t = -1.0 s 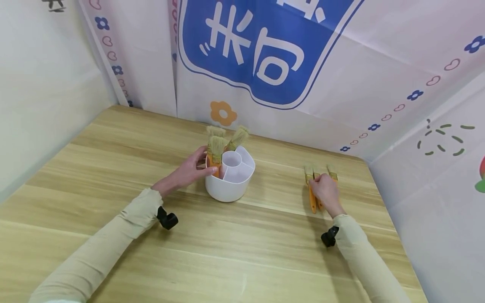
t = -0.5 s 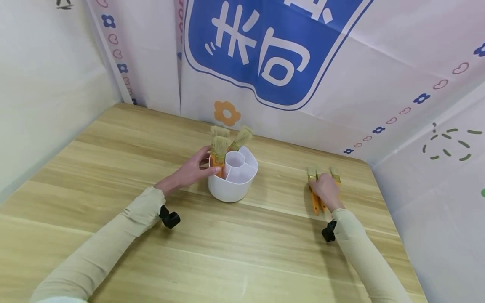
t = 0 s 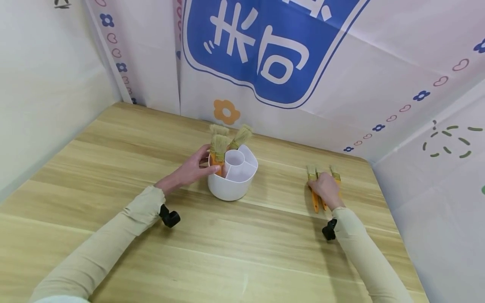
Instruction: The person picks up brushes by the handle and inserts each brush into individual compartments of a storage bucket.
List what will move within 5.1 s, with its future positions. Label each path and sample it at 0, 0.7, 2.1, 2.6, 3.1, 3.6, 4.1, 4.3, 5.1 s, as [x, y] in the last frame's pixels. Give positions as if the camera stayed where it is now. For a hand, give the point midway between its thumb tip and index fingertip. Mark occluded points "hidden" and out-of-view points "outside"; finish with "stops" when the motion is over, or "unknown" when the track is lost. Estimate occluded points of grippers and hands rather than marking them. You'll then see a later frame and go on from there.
orange-handled paintbrush: [313, 188] [312, 188] [310, 174] [304, 174] [298, 175] [291, 174] [285, 173] [282, 172] [273, 168]
right hand: [307, 186] [305, 189] [302, 177] [296, 177] [290, 177] [283, 177] [276, 176] [275, 175] [265, 171]

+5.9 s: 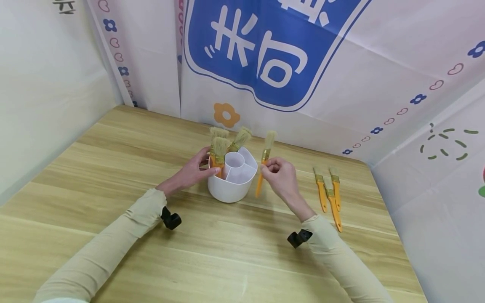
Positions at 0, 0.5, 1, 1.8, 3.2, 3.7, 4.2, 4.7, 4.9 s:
orange-handled paintbrush: [264, 163] [261, 157] [258, 151] [234, 168] [231, 177] stops
right hand: [256, 167] [253, 162] [250, 156] [229, 174] [231, 174] [252, 170] [259, 173] [267, 179] [271, 182]

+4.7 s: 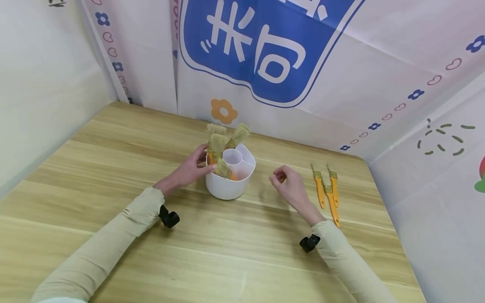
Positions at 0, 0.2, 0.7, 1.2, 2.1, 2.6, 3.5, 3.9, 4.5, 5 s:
right hand: [265, 176] [269, 179] [278, 182] [290, 185] [301, 190] [308, 185] stops

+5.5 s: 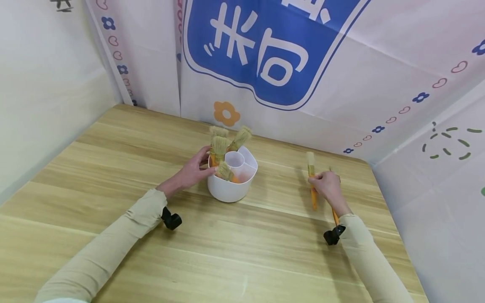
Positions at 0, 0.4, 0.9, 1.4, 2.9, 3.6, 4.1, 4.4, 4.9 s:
orange-handled paintbrush: [312, 181] [307, 178] [305, 176] [299, 176] [280, 174] [275, 171] [269, 167] [265, 165] [258, 158]
right hand: [304, 182] [300, 178] [297, 178] [291, 178] [271, 176] [267, 173] [261, 171] [257, 169] [251, 164]

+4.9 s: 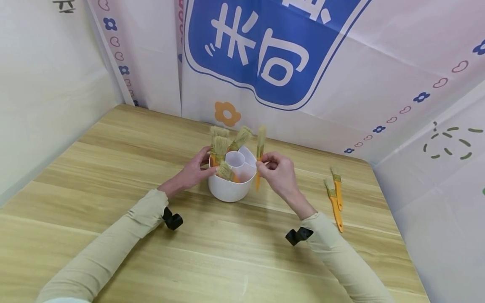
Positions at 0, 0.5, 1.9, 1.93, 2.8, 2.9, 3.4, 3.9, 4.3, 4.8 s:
orange-handled paintbrush: [259, 158] [261, 151] [249, 164] [249, 164] [250, 170] stops
right hand: [251, 163] [253, 155] [244, 163] [244, 163] [248, 164] [249, 164] [264, 167] [279, 174] [295, 181] [314, 191]

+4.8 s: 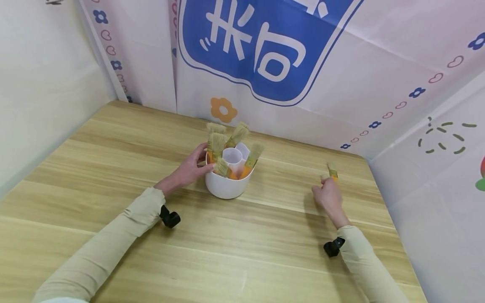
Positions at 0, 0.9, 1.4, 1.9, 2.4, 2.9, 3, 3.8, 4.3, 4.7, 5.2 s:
orange-handled paintbrush: [331, 199] [331, 199] [330, 199] [328, 199] [328, 187] [325, 177] [324, 175] [313, 172] [305, 170] [299, 166] [288, 163]
right hand: [311, 188] [323, 195] [322, 198] [321, 198] [321, 190] [317, 179] [316, 177] [306, 174] [297, 173] [291, 171] [280, 167]

